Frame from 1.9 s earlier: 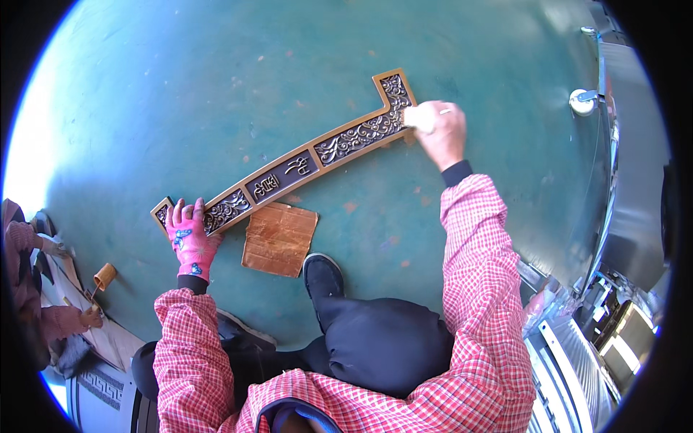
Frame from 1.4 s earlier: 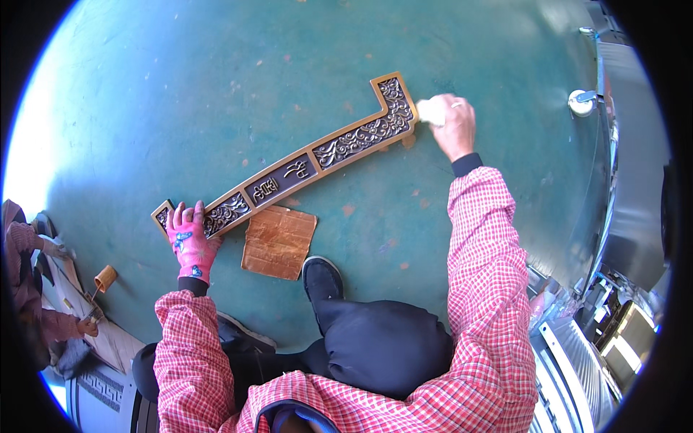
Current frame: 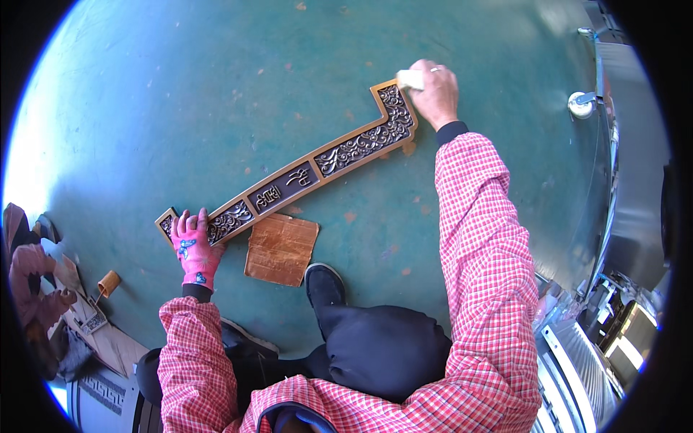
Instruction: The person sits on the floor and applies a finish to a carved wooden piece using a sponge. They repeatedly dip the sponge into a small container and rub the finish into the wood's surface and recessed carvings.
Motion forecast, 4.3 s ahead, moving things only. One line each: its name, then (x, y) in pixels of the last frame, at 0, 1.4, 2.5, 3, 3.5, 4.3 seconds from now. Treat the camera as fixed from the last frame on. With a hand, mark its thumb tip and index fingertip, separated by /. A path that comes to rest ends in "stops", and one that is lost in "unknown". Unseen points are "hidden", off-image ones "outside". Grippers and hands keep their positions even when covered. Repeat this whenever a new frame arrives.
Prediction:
white sponge: (410, 79) (386, 159) (314, 274) (301, 315) (307, 304) (314, 297)
small cup of gold finish: (108, 283) (108, 283) (145, 296) (246, 277) (264, 267) hidden
thin stirring stick: (99, 298) (99, 298) (155, 328) (258, 318) (283, 294) (298, 282)
left hand: (220, 246)/(201, 209) (202, 280)/(184, 245) (174, 288)/(154, 262) (261, 280)/(249, 250) (267, 278)/(255, 247) unknown
right hand: (407, 87)/(410, 73) (383, 168)/(388, 150) (320, 284)/(306, 267) (303, 316)/(290, 312) (306, 309)/(294, 302) (311, 303)/(305, 295)

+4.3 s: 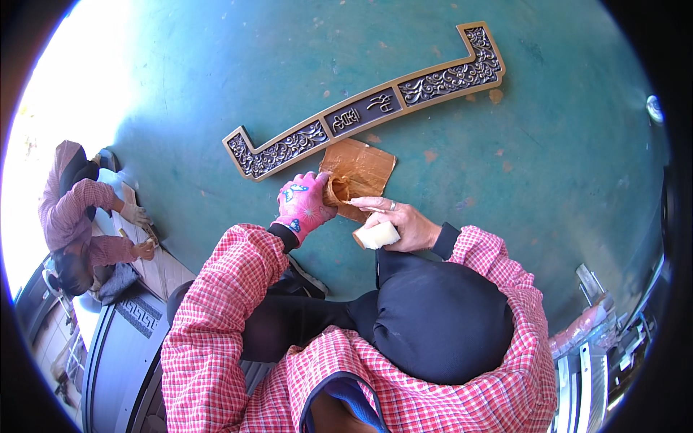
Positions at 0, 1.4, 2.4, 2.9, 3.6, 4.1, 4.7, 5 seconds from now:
white sponge: (377, 235) (365, 180) (400, 185) (382, 181) (384, 175) (455, 115) (482, 99) (458, 108)
small cup of gold finish: hidden (273, 226) (188, 215) (178, 222) stops
thin stirring stick: (364, 207) (278, 245) (168, 232) (168, 247) stops
right hand: (373, 242)/(368, 231) (363, 195)/(361, 174) (401, 192)/(398, 178) (386, 190)/(381, 174) (384, 183)/(383, 170) (447, 121)/(462, 108) (472, 108)/(486, 96) (462, 110)/(476, 93)

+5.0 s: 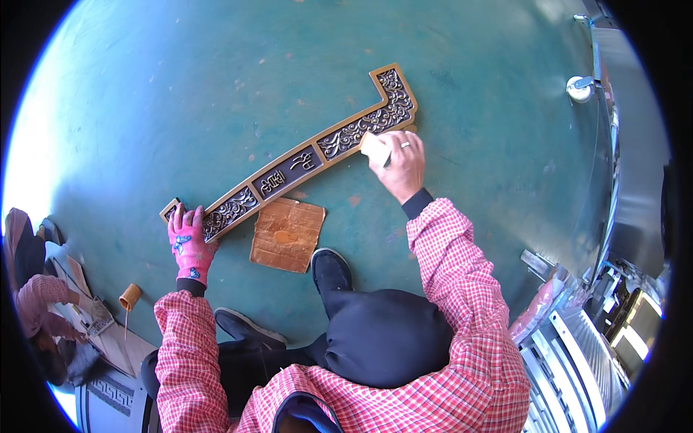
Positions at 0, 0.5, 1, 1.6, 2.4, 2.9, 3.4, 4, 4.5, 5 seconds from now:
white sponge: (376, 149) (443, 119) (445, 102) (424, 75) (379, 81) (401, 97) (400, 95) (357, 190) (316, 236) (402, 137)
right hand: (380, 150)/(392, 133) (426, 127)/(441, 118) (430, 111)/(443, 99) (416, 83)/(429, 71) (392, 77)/(401, 62) (395, 106)/(405, 91) (391, 106)/(401, 91) (358, 199)/(364, 182) (317, 239)/(315, 233) (389, 147)/(403, 134)

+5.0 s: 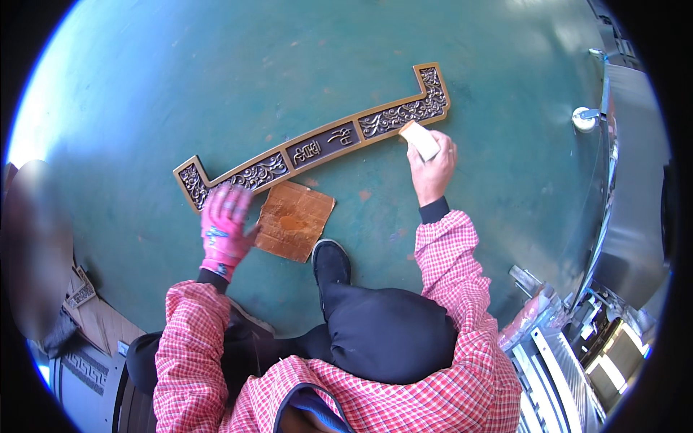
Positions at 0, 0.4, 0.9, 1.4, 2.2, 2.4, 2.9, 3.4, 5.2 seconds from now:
white sponge: (419, 140) (429, 115) (358, 126) (357, 123) (403, 127) (439, 112) (371, 138) (434, 113) (457, 108)
left hand: (255, 229)/(248, 193) (216, 216)/(194, 172) (219, 220)/(204, 174) (217, 218)/(207, 178) (214, 221)/(206, 179) (212, 221)/(204, 179) (214, 220)/(206, 178) (213, 220)/(208, 177) (234, 255)/(246, 221)
right hand: (404, 147)/(421, 137) (415, 123)/(432, 112) (367, 126)/(377, 107) (363, 122)/(374, 111) (411, 130)/(419, 115) (434, 121)/(442, 106) (385, 132)/(387, 119) (422, 118)/(425, 104) (450, 115)/(465, 99)

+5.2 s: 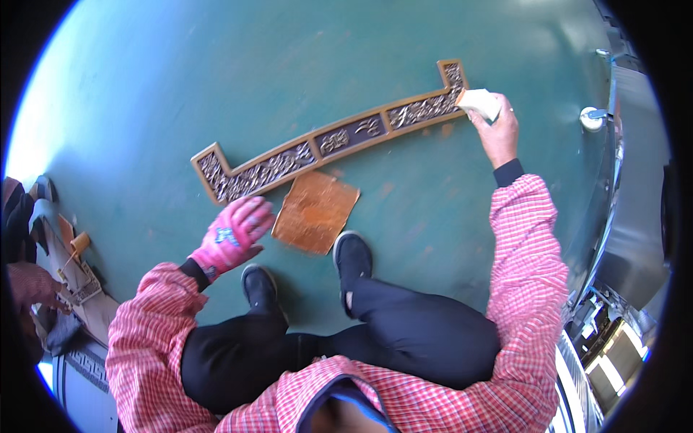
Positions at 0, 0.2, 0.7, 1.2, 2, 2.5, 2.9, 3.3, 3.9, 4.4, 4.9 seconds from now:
white sponge: (479, 104) (427, 169) (357, 221) (394, 168) (394, 137) (385, 114) (355, 129) (391, 113) (366, 141) (344, 157) (410, 123)
left hand: (254, 247)/(268, 211) (282, 259)/(293, 233) (284, 257)/(295, 231) (286, 249)/(291, 216) (240, 211)/(208, 173) (282, 288)/(284, 262) (288, 295)/(293, 274) stops
right hand: (472, 110)/(487, 95) (424, 179)/(435, 157) (356, 227)/(362, 212) (383, 176)/(402, 165) (389, 144)/(404, 129) (381, 122)/(394, 108) (359, 134)/(369, 117) (376, 122)/(393, 109) (363, 149)/(374, 134) (344, 166)/(349, 147) (399, 129)/(419, 117)

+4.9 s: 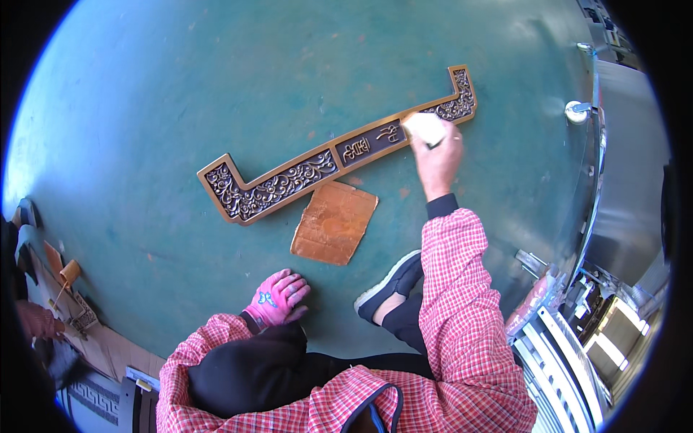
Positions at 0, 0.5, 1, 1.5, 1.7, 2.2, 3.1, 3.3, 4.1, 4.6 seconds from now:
white sponge: (423, 128) (441, 146) (388, 164) (318, 214) (381, 208) (344, 243) (316, 177) (354, 150) (341, 144) (270, 184)
left hand: (304, 307)/(307, 288) (304, 307)/(308, 286) (296, 284)/(291, 264) (224, 214)/(222, 200) (228, 213)/(225, 197) (281, 269)/(282, 249) (284, 309)/(281, 301) stops
right hand: (413, 134)/(432, 122) (428, 149)/(449, 143) (372, 169)/(392, 161) (313, 223)/(328, 204) (370, 217)/(390, 203) (338, 249)/(350, 238) (310, 185)/(319, 167) (344, 160)/(359, 144) (330, 150)/(343, 135) (279, 186)/(275, 168)

